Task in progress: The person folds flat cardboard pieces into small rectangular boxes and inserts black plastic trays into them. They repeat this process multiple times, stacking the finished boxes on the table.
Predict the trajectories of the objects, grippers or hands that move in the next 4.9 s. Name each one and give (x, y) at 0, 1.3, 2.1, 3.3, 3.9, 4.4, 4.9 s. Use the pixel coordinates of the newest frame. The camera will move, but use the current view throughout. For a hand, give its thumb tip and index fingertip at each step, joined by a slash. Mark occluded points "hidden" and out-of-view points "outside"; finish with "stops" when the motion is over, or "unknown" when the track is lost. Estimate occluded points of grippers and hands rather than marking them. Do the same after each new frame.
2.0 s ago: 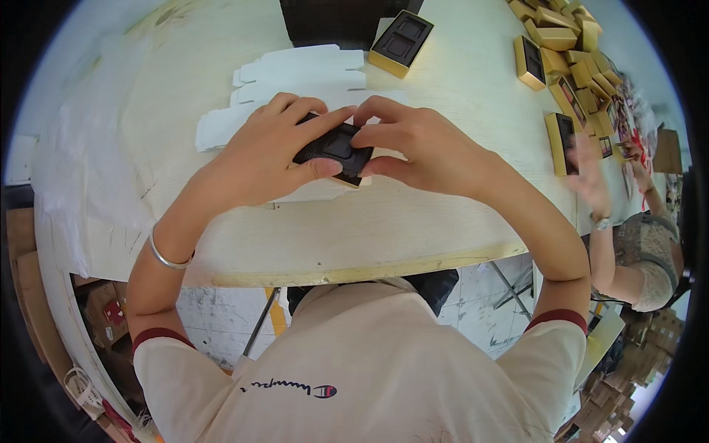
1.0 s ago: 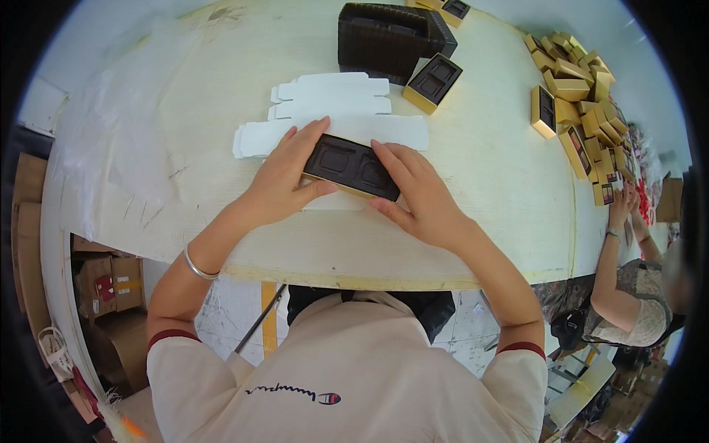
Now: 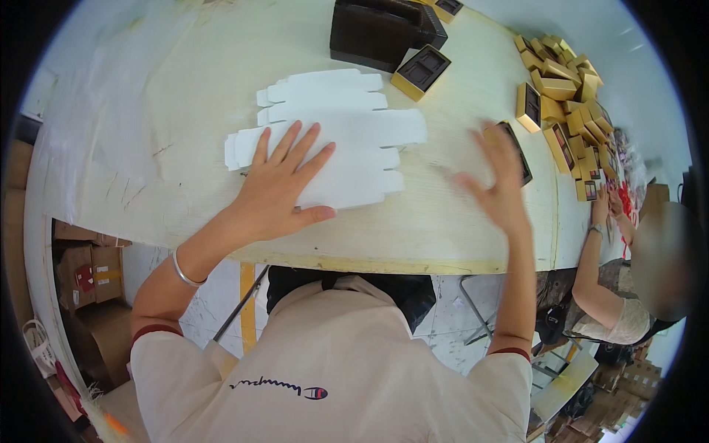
gold and white cardboard box: (329, 150) (343, 177) (325, 178) (327, 162) (326, 156) (321, 163) (341, 177)
left hand: (325, 215)/(328, 147) (317, 153)/(311, 149) (313, 162)/(306, 157) (330, 216)/(329, 185) (321, 189)/(317, 182) (292, 139)/(288, 126) (313, 202)/(334, 180)
right hand: (459, 175)/(470, 133) (369, 149)/(375, 134) (353, 158)/(358, 158) (350, 186)/(351, 163) (368, 179)/(359, 172) (346, 183)/(343, 177) (374, 214)/(365, 195)

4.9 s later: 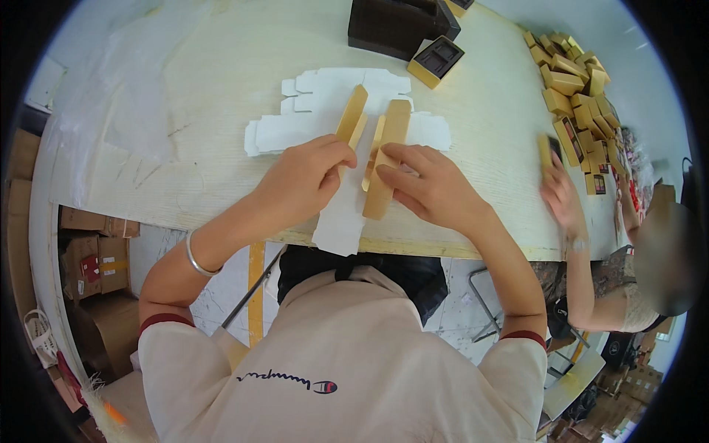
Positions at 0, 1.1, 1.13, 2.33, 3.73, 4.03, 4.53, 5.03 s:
gold and white cardboard box: (363, 153) (370, 131) (369, 131) (373, 134) (356, 133) (362, 129) (362, 124) (366, 132)
left hand: (332, 181)/(354, 160) (363, 171)/(352, 172) (361, 166)/(351, 169) (355, 166)/(364, 145) (352, 183)/(352, 177) (360, 163)/(362, 160) (354, 173)/(356, 164) (360, 186)/(346, 170)
right hand: (393, 194)/(385, 174) (373, 196)/(370, 161) (370, 189)/(371, 154) (391, 172)/(390, 165) (390, 216)/(370, 178) (371, 178)/(380, 156) (372, 178)/(374, 168) (381, 104)/(382, 98)

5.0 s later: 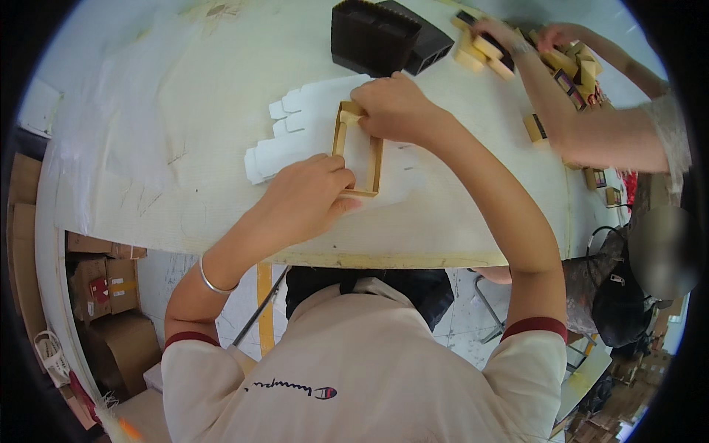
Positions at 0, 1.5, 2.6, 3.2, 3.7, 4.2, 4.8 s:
gold and white cardboard box: (358, 151) (360, 162) (353, 150) (352, 160) (355, 174) (368, 182) (357, 170)
black plastic tray: hidden hidden (377, 29) (376, 70) (388, 169) (380, 169) (358, 164)
left hand: (355, 206)/(341, 191) (361, 206)/(340, 198) (325, 190)/(324, 141) (313, 194)/(320, 131) (327, 199)/(346, 139) (328, 199)/(347, 144) (373, 205)/(375, 138)
right hand: (371, 121)/(372, 114) (363, 124)/(373, 125) (395, 51)/(404, 50) (430, 93)/(441, 87) (412, 132)/(420, 153) (420, 200)/(402, 162) (412, 178)/(399, 167)

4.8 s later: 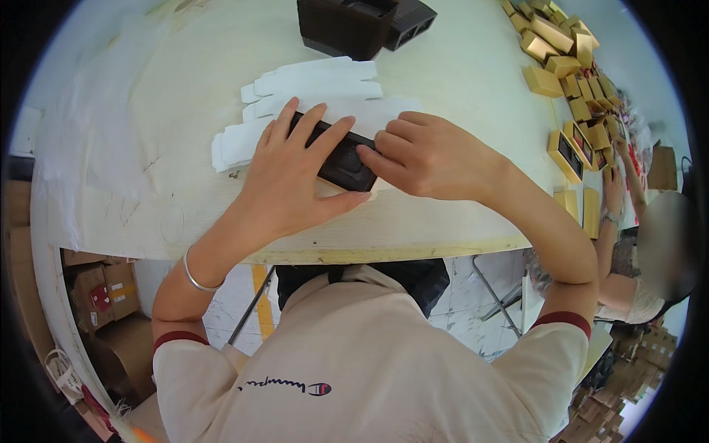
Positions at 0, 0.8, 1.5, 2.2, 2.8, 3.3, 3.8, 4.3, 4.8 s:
gold and white cardboard box: (332, 158) (325, 164) (499, 115) stops
black plastic tray: (333, 152) (328, 157) (505, 109) stops
gold and white cardboard box: hidden hidden (339, 149) (342, 171) (335, 155) (329, 140) (334, 143) (325, 140) (322, 139)
left hand: (353, 195)/(349, 123) (336, 179)/(331, 118) (332, 207)/(318, 139) (325, 172)/(327, 156) (320, 139)/(316, 118) (278, 133)/(269, 55) (326, 160)/(347, 117) (319, 191)/(324, 173) (279, 107)/(287, 80)
right hand: (394, 164)/(378, 154) (345, 232)/(355, 148) (417, 190)/(414, 147) (380, 170)/(371, 157) (365, 126)/(372, 129) (326, 264)/(312, 210) (378, 170)/(380, 164) (372, 175)/(360, 168) (347, 160)/(348, 154)

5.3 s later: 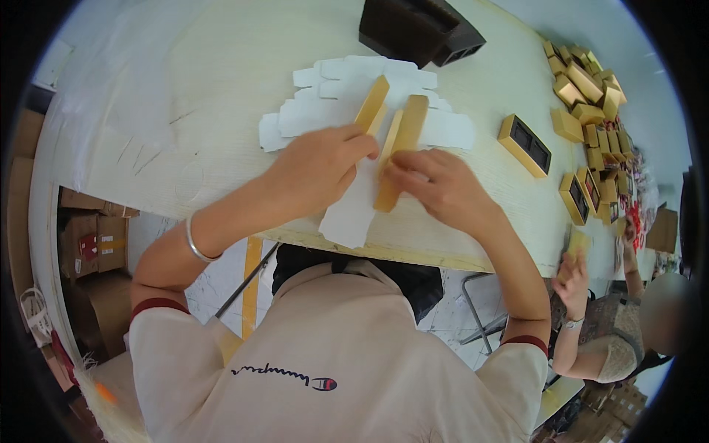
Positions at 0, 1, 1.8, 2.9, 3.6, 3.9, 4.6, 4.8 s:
gold and white cardboard box: (379, 150) (381, 138) (382, 135) (381, 145) (379, 147) (376, 151) (375, 143) (371, 144)
left hand: (344, 165)/(372, 150) (380, 194)/(370, 186) (369, 188)/(370, 177) (327, 175)/(350, 118) (323, 149)/(361, 112) (344, 220)/(372, 191) (372, 199)/(368, 193) (364, 201)/(361, 193)
right hand: (405, 193)/(394, 175) (408, 223)/(397, 191) (392, 193)/(385, 176) (426, 175)/(436, 130) (422, 156)/(406, 122) (408, 204)/(397, 183) (395, 208)/(390, 175) (404, 230)/(385, 203)

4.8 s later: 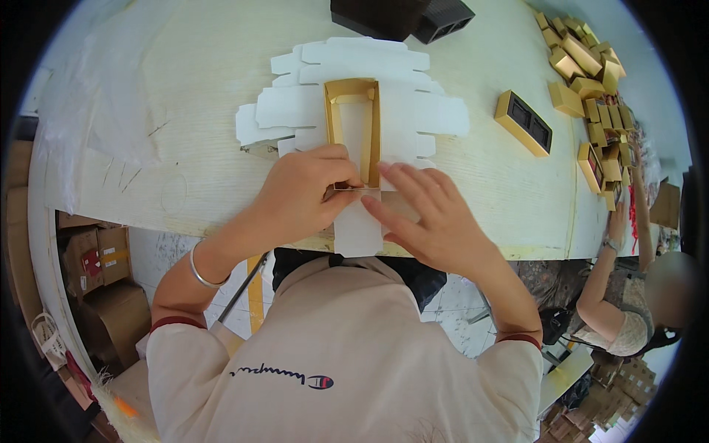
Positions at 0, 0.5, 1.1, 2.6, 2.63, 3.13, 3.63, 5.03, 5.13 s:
gold and white cardboard box: (354, 134) (355, 128) (369, 145) (353, 146) (352, 147) (357, 150) (358, 142) (368, 151) (368, 148)
black plastic tray: hidden hidden hidden outside outside (381, 153) (421, 145) (368, 144) (368, 142)
left hand: (352, 196)/(349, 188) (354, 170)/(354, 141) (340, 201)/(334, 182) (314, 179)/(320, 112) (313, 179)/(320, 112) (331, 174)/(340, 109) (330, 171)/(342, 107) (364, 192)/(388, 116) (368, 189)/(388, 114)
right hand: (398, 223)/(374, 199) (374, 181)/(374, 167) (409, 101)/(409, 63) outside/(456, 2) outside/(467, 20) (420, 139)/(425, 132) (447, 171)/(432, 127) (418, 171)/(400, 147) (416, 173)/(402, 147)

